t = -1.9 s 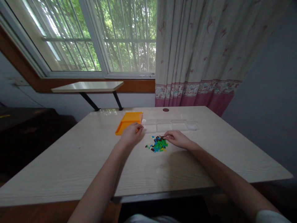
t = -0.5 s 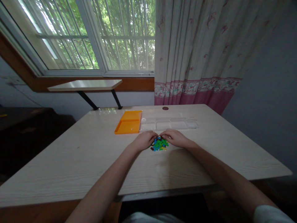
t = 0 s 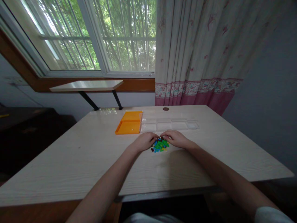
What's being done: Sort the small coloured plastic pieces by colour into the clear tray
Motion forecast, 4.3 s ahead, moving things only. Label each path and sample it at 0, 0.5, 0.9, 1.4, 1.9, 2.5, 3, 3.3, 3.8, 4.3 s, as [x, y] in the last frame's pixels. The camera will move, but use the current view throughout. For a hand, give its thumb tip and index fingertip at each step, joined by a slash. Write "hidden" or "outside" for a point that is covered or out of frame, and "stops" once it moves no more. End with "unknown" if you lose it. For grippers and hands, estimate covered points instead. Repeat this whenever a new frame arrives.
small dark brown plastic piece: hidden hidden [161, 133] [162, 132] [155, 126] [151, 122] [151, 122] [151, 122] [154, 125] [147, 126]
left hand: [157, 139]/[160, 139] [159, 136]/[159, 137] [162, 133]/[161, 134] [161, 135]/[161, 133] [153, 128]/[154, 126] [149, 125]/[150, 123] [149, 125]/[150, 123] [149, 125]/[150, 123] [152, 128]/[152, 126] [146, 127]/[146, 127]

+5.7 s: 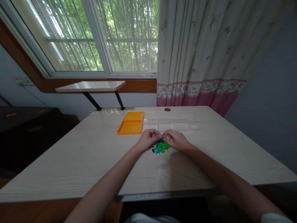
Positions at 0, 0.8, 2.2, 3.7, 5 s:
small light blue plastic piece: [162, 136] [164, 134] [173, 124] hidden hidden
green plastic brick: hidden hidden hidden [164, 134] [169, 128]
left hand: [162, 137]/[161, 137] [163, 136]/[162, 137] [168, 147]/[170, 146] [161, 133]/[162, 135] [153, 139]/[156, 139]
right hand: [164, 139]/[163, 136] [166, 135]/[165, 134] [176, 126]/[175, 125] [165, 138]/[164, 136] [173, 130]/[172, 128]

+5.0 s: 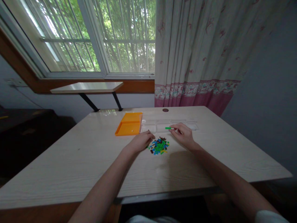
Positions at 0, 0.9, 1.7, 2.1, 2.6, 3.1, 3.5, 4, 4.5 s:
green plastic brick: [168, 128] [170, 127] [182, 126] stops
yellow plastic piece: hidden hidden hidden hidden [163, 138] [167, 132] [173, 125] stops
left hand: [151, 140]/[155, 139] [153, 139]/[155, 140] [165, 153]/[167, 148] [165, 152]/[167, 151] [162, 138]/[161, 138] [155, 136]/[155, 137] [141, 145]/[143, 144] [146, 148]/[149, 148] [145, 146]/[149, 144]
right hand: [171, 130]/[170, 128] [174, 128]/[172, 127] [183, 124]/[181, 124] [172, 134]/[171, 135] [164, 140]/[163, 139] [168, 134]/[167, 134] [175, 126]/[173, 126] stops

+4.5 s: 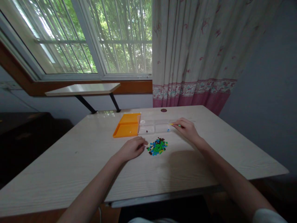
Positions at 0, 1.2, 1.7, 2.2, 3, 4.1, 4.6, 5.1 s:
yellow plastic piece: [172, 125] hidden [191, 125] stops
small white plastic piece: hidden hidden [151, 140] [157, 137] [149, 132] [128, 126] [133, 126] [133, 126]
left hand: [143, 147]/[148, 145] [146, 146]/[148, 146] [150, 140]/[151, 142] [157, 138]/[158, 139] [148, 134]/[148, 133] [127, 126]/[126, 126] [154, 144]/[155, 139] [156, 145]/[156, 143]
right hand: [174, 126]/[173, 126] [173, 131]/[172, 132] [160, 141]/[158, 139] [159, 139]/[159, 138] [165, 144]/[161, 143] [163, 143]/[161, 143] [163, 143]/[162, 144] [161, 145]/[160, 143]

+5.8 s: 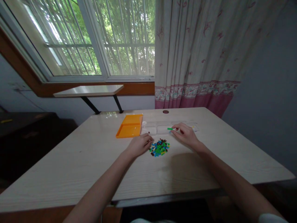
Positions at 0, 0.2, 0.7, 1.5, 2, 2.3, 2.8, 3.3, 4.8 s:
green plastic brick: [170, 129] [169, 130] [170, 130] [177, 130] stops
long dark brown plastic piece: hidden hidden hidden hidden hidden hidden hidden [159, 140] [148, 127]
left hand: [152, 141]/[153, 142] [151, 142]/[153, 143] [155, 147]/[161, 144] [155, 146]/[159, 144] [156, 146]/[157, 145] [157, 143]/[158, 143] [159, 144]/[160, 144] [158, 140]/[158, 143] [146, 131]/[146, 128]
right hand: [173, 131]/[172, 129] [172, 132]/[171, 130] [174, 131]/[172, 129] [170, 137]/[168, 138] [165, 143]/[163, 143] [164, 144]/[161, 144] [161, 144]/[160, 145] [163, 141]/[161, 141] [165, 151]/[163, 150]

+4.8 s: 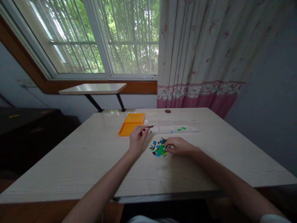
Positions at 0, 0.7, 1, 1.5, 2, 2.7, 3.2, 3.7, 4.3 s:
light blue plastic brick: hidden hidden hidden hidden hidden [162, 144] [177, 125] [179, 124] [172, 128]
left hand: [149, 130]/[149, 127] [145, 129]/[144, 129] [150, 133]/[150, 134] [161, 145]/[162, 142] [160, 146]/[163, 144] [161, 146]/[160, 144] [157, 150]/[159, 151] [157, 150]/[159, 150] [158, 144]/[158, 143]
right hand: [166, 150]/[165, 149] [164, 153]/[162, 150] [164, 152]/[162, 150] [164, 148]/[162, 148] [162, 146]/[164, 148] [164, 146]/[162, 144] [179, 128]/[177, 126] [180, 127]/[179, 124] [174, 129]/[173, 127]

